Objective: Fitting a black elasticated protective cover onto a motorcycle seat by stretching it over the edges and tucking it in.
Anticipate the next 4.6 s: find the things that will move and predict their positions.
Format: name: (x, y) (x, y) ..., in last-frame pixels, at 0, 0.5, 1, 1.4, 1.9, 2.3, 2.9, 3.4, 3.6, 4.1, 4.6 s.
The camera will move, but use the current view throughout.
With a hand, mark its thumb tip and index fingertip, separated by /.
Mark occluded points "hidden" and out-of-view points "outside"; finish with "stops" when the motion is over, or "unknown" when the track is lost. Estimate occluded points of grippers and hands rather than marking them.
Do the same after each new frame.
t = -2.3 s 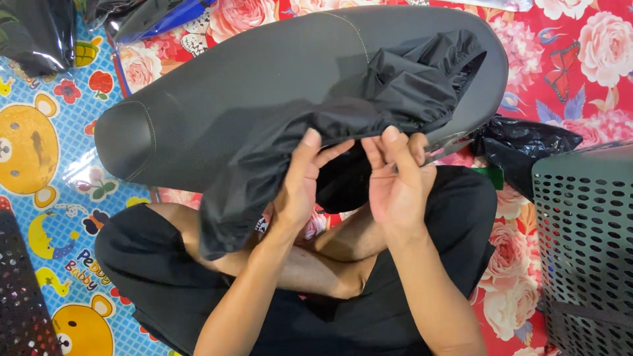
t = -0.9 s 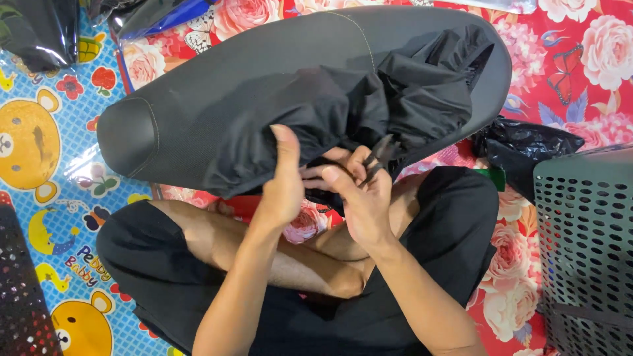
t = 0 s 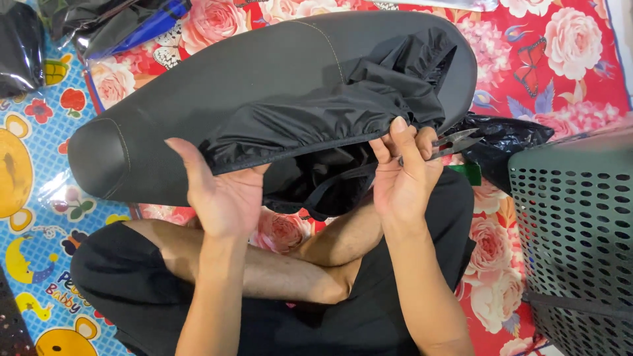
black elasticated seat cover: (336, 119) (301, 114) hidden (131, 176) (199, 176) (205, 180) (211, 167) (200, 172) (224, 150) (246, 148) (244, 137)
small black thread snips: (445, 146) (373, 154) (383, 176) (391, 193) (365, 218) (390, 194) (430, 177) (339, 234) (389, 201) (451, 192) (459, 184)
left hand: (173, 145)/(225, 108) (147, 151)/(200, 114) unknown
right hand: (405, 125)/(423, 156) (324, 168)/(339, 183) unknown

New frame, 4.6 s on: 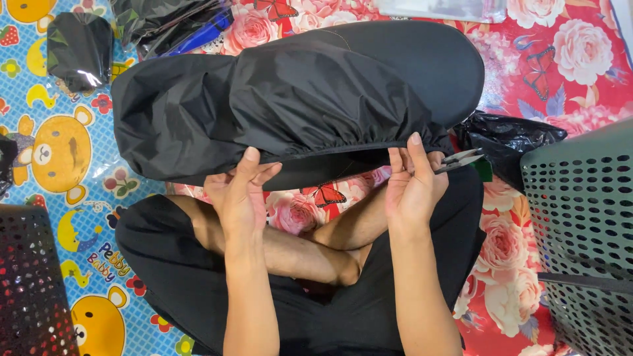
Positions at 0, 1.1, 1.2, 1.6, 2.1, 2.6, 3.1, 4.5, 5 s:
black elasticated seat cover: (277, 111) (278, 107) (280, 106) (284, 113) (284, 128) (289, 144) (296, 146) stops
small black thread snips: (455, 161) (464, 157) (456, 151) (369, 199) (355, 201) (384, 183) (387, 197) (364, 196) (367, 194)
left hand: (252, 159)/(243, 155) (248, 155)/(240, 156) (244, 155)/(240, 157) (241, 161)/(239, 165) (264, 174)/(252, 165) (320, 187)/(314, 160) (322, 173)/(317, 174) (316, 171)/(314, 165) (313, 174)/(312, 167)
right hand: (420, 138)/(432, 161) (423, 133)/(437, 162) (413, 132)/(427, 160) (345, 153)/(363, 186) (325, 170)/(347, 202) (336, 166)/(369, 194) (335, 167)/(372, 202) (330, 169)/(335, 159) (328, 176)/(332, 166)

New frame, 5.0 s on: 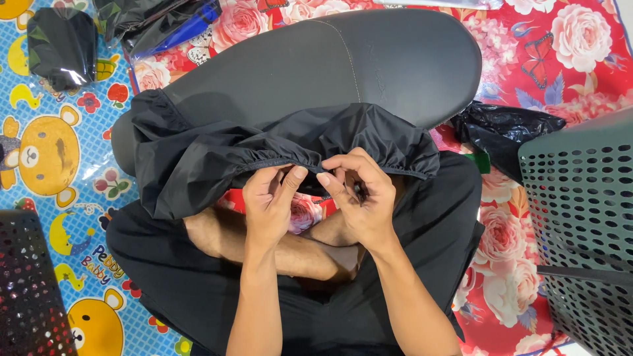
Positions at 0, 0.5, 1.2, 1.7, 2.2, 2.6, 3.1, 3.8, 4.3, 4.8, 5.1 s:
small black thread snips: (360, 192) (359, 190) (362, 189) (359, 189) (358, 186) (357, 186) (329, 189) (319, 185) stops
left hand: (303, 171)/(302, 164) (310, 169)/(304, 165) (321, 172)/(316, 170) (313, 171)/(310, 175) (312, 179)/(309, 177) (311, 181)/(304, 178) stops
right hand: (319, 175)/(322, 164) (321, 174)/(324, 168) (325, 172)/(327, 166) (320, 175)/(323, 168) (323, 172)/(326, 165) (325, 172)/(325, 161) (332, 196)/(318, 178) (331, 184)/(317, 181) stops

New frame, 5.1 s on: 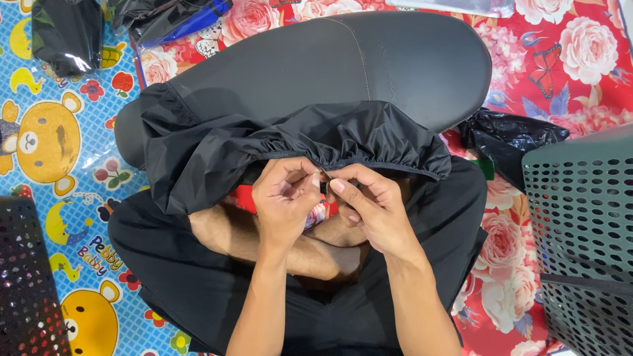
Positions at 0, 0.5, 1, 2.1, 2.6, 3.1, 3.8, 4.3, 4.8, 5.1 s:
small black thread snips: (327, 179) (329, 179) (381, 176) (371, 185) (370, 185) (369, 182) (331, 189) (330, 185) stops
right hand: (339, 182)/(324, 175) (339, 181)/(326, 174) (345, 176)/(357, 144) (341, 178)/(340, 170) (336, 182)/(340, 173) (337, 178)/(339, 170) (344, 194)/(336, 190) (340, 186)/(333, 187) stops

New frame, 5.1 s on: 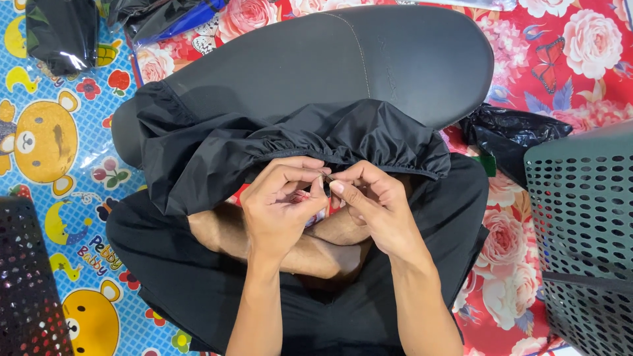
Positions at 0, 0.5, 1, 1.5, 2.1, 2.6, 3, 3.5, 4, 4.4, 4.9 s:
small black thread snips: (328, 181) (374, 181) (377, 180) (376, 187) (374, 185) (372, 186) (371, 185) (374, 180) (345, 191) (335, 182) (334, 181)
left hand: (322, 178)/(319, 177) (323, 194)/(326, 192) (330, 192)/(325, 181) (324, 172)/(328, 174) (326, 173)/(328, 171) (328, 172)/(329, 175) (321, 175)/(323, 177) (321, 176)/(322, 179) (325, 183)/(320, 172) (325, 173)/(322, 172) (327, 176)/(324, 176)
right hand: (339, 184)/(333, 181) (343, 168)/(344, 159) (343, 169)/(345, 165) (339, 175)/(339, 157) (343, 171)/(340, 167) (340, 172)/(337, 169) (337, 174)/(335, 169) (343, 171)/(338, 164) (355, 208)/(346, 186) (347, 191)/(334, 187) (349, 190)/(335, 189)

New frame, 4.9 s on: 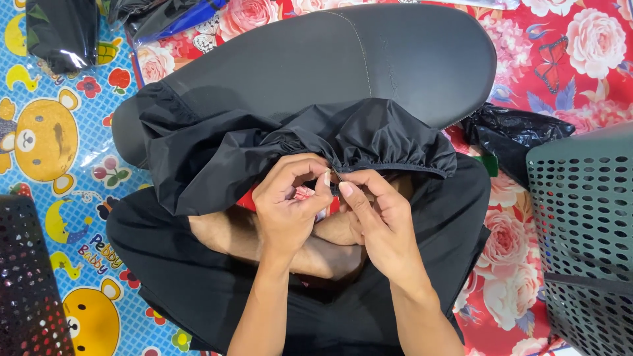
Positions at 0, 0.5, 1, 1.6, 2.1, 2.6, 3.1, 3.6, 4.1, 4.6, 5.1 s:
black elasticated seat cover: (293, 136) (293, 136) (292, 137) (296, 147) (299, 140) (301, 140) (297, 139) (308, 142) stops
small black thread snips: (336, 179) (337, 179) (387, 181) (387, 168) (389, 172) (381, 182) (377, 182) (373, 172) (380, 174) stops
left hand: (329, 174)/(326, 175) (331, 174)/(328, 174) (326, 169)/(323, 171) (320, 224)/(316, 228) (316, 175)/(318, 165) (289, 171)/(303, 173) (305, 165)/(296, 151) (324, 188)/(314, 183) (335, 198)/(333, 165) (315, 177)/(324, 176) (316, 173)/(324, 180)
right hand: (351, 188)/(337, 187) (350, 187)/(337, 184) (341, 188)/(361, 149) (358, 160)/(361, 156) (352, 166)/(358, 163) (351, 164)/(349, 153) (347, 175)/(343, 185) (350, 171)/(346, 181) (348, 176)/(352, 184) (350, 173)/(358, 181) (346, 171)/(354, 177)

